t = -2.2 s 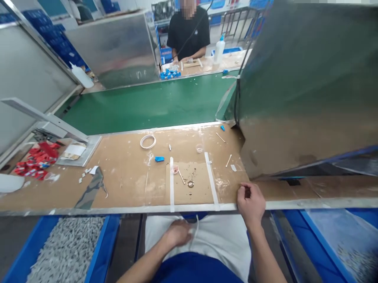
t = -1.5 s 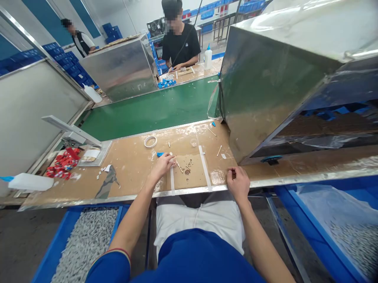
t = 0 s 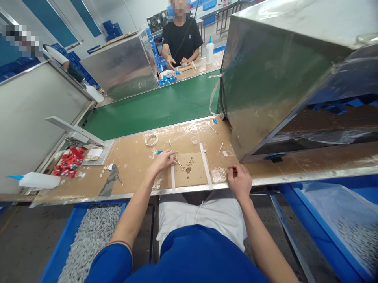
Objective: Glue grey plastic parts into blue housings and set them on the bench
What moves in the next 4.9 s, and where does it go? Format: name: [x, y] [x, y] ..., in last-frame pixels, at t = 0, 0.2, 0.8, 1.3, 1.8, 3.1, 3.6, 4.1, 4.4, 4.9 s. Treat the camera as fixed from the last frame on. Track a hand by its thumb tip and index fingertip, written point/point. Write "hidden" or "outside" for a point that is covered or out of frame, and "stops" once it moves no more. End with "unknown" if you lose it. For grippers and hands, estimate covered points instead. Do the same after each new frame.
white cotton swab: [180, 164] [180, 164] [180, 165] [177, 164] [178, 164] [177, 174] [179, 176] [166, 160] [169, 157] [170, 157]
left hand: [174, 161]/[178, 154] [175, 161]/[178, 153] [175, 166]/[175, 169] [180, 165]/[180, 167] [181, 165]/[181, 169] [175, 177]/[176, 183] [177, 178]/[178, 186] [164, 162]/[165, 169] [168, 157]/[167, 163] [170, 159]/[170, 159]

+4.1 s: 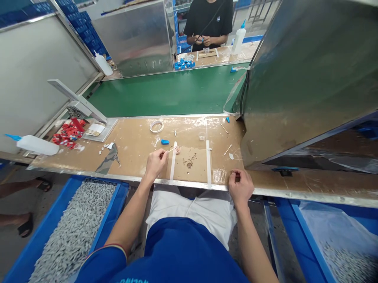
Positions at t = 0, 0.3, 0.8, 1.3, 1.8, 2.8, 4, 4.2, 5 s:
white cotton swab: [170, 150] [173, 148] [174, 148] [174, 145] [161, 148] [174, 154] [168, 153] [171, 152] [173, 150]
small clear glue cup: [177, 150] [177, 150] [177, 150] [177, 150] [177, 150] [185, 151] [180, 153] [178, 153] [177, 154]
left hand: [167, 152]/[166, 159] [172, 148]/[170, 153] [174, 150]/[174, 150] [174, 144]/[173, 147] [156, 144]/[157, 148] [169, 153]/[168, 157] [163, 153]/[163, 158] [169, 152]/[169, 155] [171, 150]/[171, 155]
right hand: [234, 174]/[232, 173] [235, 174]/[232, 173] [235, 174]/[232, 173] [235, 174]/[233, 174] [179, 156]/[180, 142] [184, 154]/[184, 145] [183, 154]/[176, 144] [182, 155]/[174, 145] [178, 157]/[170, 148]

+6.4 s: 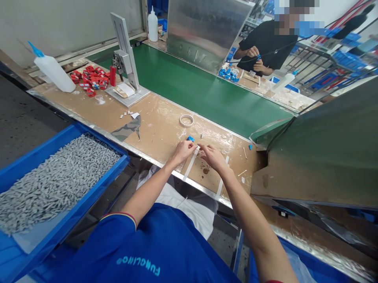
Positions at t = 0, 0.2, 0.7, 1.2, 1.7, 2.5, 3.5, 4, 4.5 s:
white cotton swab: [197, 146] [197, 146] [195, 147] [195, 147] [194, 148] [193, 148] [193, 151] [192, 150] [190, 148]
left hand: [197, 146]/[194, 151] [197, 147]/[195, 151] [193, 147]/[191, 152] [193, 148]/[191, 152] [192, 148]/[190, 152] [192, 148]/[190, 153] [190, 147]/[188, 152] stops

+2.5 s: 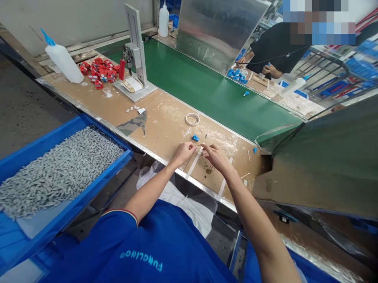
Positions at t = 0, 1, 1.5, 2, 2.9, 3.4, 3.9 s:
left hand: [197, 147]/[195, 151] [195, 146]/[193, 150] [194, 145]/[191, 150] [193, 145]/[190, 149] [195, 143]/[192, 148] [199, 141]/[195, 145] [199, 138]/[194, 143]
right hand: [206, 155]/[200, 145] [207, 156]/[208, 146] [205, 155]/[206, 148] [205, 155]/[206, 147] [203, 154]/[205, 146] [204, 158]/[211, 143] [205, 156]/[210, 143]

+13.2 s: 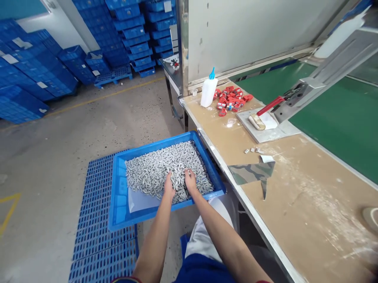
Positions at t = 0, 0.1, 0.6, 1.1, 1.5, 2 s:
handful of grey plastic parts: [178, 176] [176, 175] [174, 171] [178, 156] [222, 150] [338, 203]
left hand: [171, 171]/[174, 171] [170, 170]/[172, 169] [166, 166]/[168, 163] [166, 151]/[171, 146] [212, 141]/[215, 138] [331, 183]/[332, 187]
right hand: [185, 168]/[183, 170] [183, 168]/[181, 170] [183, 164]/[178, 166] [191, 150]/[184, 150] [248, 148]/[233, 146] outside/[353, 206]

